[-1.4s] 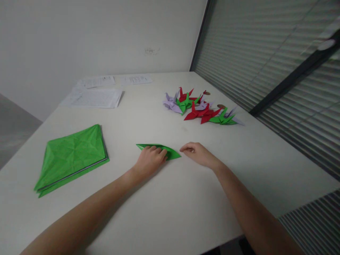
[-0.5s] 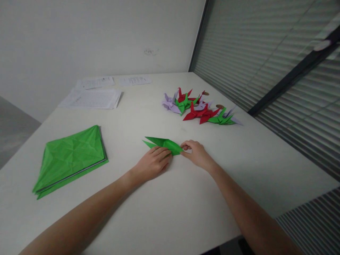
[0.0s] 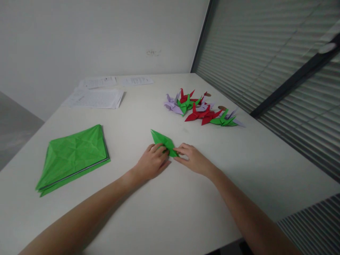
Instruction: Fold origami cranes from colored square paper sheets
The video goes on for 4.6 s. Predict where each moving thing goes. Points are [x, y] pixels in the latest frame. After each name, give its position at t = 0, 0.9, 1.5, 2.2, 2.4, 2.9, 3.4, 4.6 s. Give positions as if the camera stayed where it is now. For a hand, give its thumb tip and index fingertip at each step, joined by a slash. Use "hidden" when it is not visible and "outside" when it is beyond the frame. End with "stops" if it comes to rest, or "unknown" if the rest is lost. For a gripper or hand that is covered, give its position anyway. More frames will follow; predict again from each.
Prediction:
partly folded green origami paper: [165, 144] [177, 150] [177, 152] stops
left hand: [170, 162]/[170, 156] [167, 167]/[169, 171] [164, 165]/[166, 175] [168, 168]/[166, 171] [169, 167]/[167, 168] [169, 168]/[168, 170] [167, 169]/[166, 171] [170, 168]/[170, 168]
right hand: [175, 157]/[170, 152] [173, 164]/[174, 166] [171, 164]/[173, 164] [170, 163]/[172, 162] [170, 163]/[172, 163] [170, 164]/[172, 162] [170, 164]/[172, 162] [172, 158]/[175, 159]

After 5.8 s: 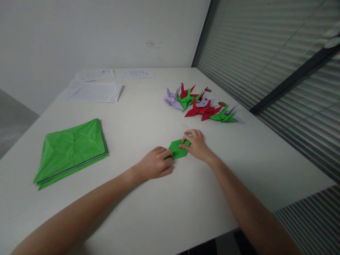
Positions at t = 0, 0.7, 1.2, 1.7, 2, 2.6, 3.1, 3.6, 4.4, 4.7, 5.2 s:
partly folded green origami paper: [177, 149] [175, 149] [173, 148] [173, 148] [172, 148] [170, 146] [169, 144] stops
left hand: [174, 168]/[170, 164] [180, 172]/[174, 159] [181, 180]/[177, 156] [181, 177]/[177, 155] [180, 174]/[175, 155] [179, 172]/[176, 155] [175, 165]/[175, 153] [167, 153]/[171, 148] [167, 150]/[169, 144] [167, 155]/[170, 151] [169, 155]/[169, 154]
right hand: [179, 145]/[182, 144] [179, 145]/[182, 146] [181, 147]/[184, 147] [182, 147]/[184, 147] [181, 148]/[183, 148] [178, 151]/[182, 145] [177, 151]/[172, 146] [177, 152]/[174, 152] [174, 153]/[168, 154] stops

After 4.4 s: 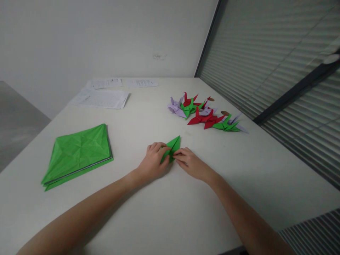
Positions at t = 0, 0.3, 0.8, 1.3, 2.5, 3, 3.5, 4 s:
left hand: [169, 157]/[172, 151] [169, 162]/[172, 158] [171, 162]/[171, 161] [172, 163]/[169, 164] [168, 156]/[165, 158] [167, 155]/[163, 157] stops
right hand: [176, 160]/[170, 161] [177, 161]/[171, 160] [176, 161]/[171, 161] [173, 162]/[172, 162] [174, 153]/[176, 156] stops

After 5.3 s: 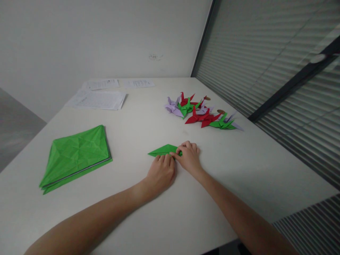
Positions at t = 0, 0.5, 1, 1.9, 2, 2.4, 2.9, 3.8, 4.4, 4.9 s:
partly folded green origami paper: [168, 152] [169, 151] [168, 151] [171, 152] [171, 152] [171, 151] [171, 152] [172, 153] [175, 155] [176, 155]
left hand: [173, 168]/[173, 160] [173, 169]/[172, 162] [174, 169]/[173, 160] [169, 161]/[171, 155] [168, 160]/[172, 156] [170, 160]/[170, 160] [170, 159]/[168, 159] [169, 158]/[168, 159] [171, 167]/[170, 166] [170, 166]/[168, 167]
right hand: [171, 150]/[177, 154] [176, 150]/[182, 153] [176, 154]/[173, 148] [174, 161]/[169, 159] [174, 161]/[169, 158] [173, 160]/[169, 159] [173, 158]/[170, 159] [174, 156]/[173, 156] [176, 154]/[177, 157] [176, 152]/[180, 155]

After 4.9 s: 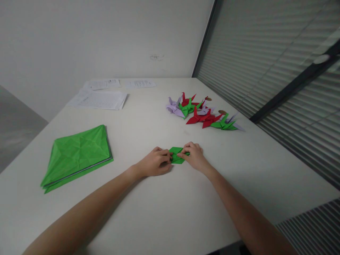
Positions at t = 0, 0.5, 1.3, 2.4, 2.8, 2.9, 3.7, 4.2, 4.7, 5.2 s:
left hand: [171, 166]/[169, 168] [170, 166]/[168, 167] [170, 165]/[170, 166] [170, 166]/[172, 166] [171, 167]/[172, 165] [171, 167]/[171, 165] [174, 172]/[177, 162] stops
right hand: [177, 152]/[181, 156] [178, 151]/[182, 155] [178, 151]/[182, 155] [177, 151]/[181, 156] [177, 151]/[182, 156] [178, 151]/[182, 156] [177, 151]/[182, 156] [178, 151]/[185, 154] [185, 151]/[193, 152] [180, 155]/[180, 156]

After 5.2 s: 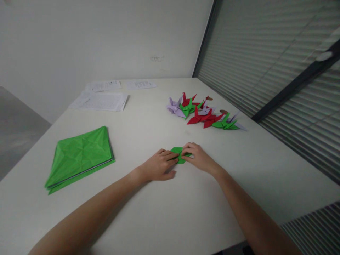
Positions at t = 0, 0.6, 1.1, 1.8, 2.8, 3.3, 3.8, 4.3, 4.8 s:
partly folded green origami paper: [180, 155] [179, 155] [178, 153] [175, 153] [170, 159] [174, 154] [173, 152] stops
left hand: [175, 173]/[180, 162] [180, 173]/[181, 163] [177, 169]/[179, 160] [176, 170]/[179, 151] [165, 155]/[171, 150] [175, 164]/[173, 159] [173, 162]/[171, 160] [172, 157]/[170, 158] [172, 158]/[171, 159]
right hand: [182, 156]/[182, 157] [181, 163]/[180, 161] [180, 160]/[179, 160] [182, 152]/[181, 154] [175, 160]/[172, 156] [176, 164]/[174, 160] [176, 161]/[174, 160] [176, 160]/[173, 157] [175, 159]/[174, 159]

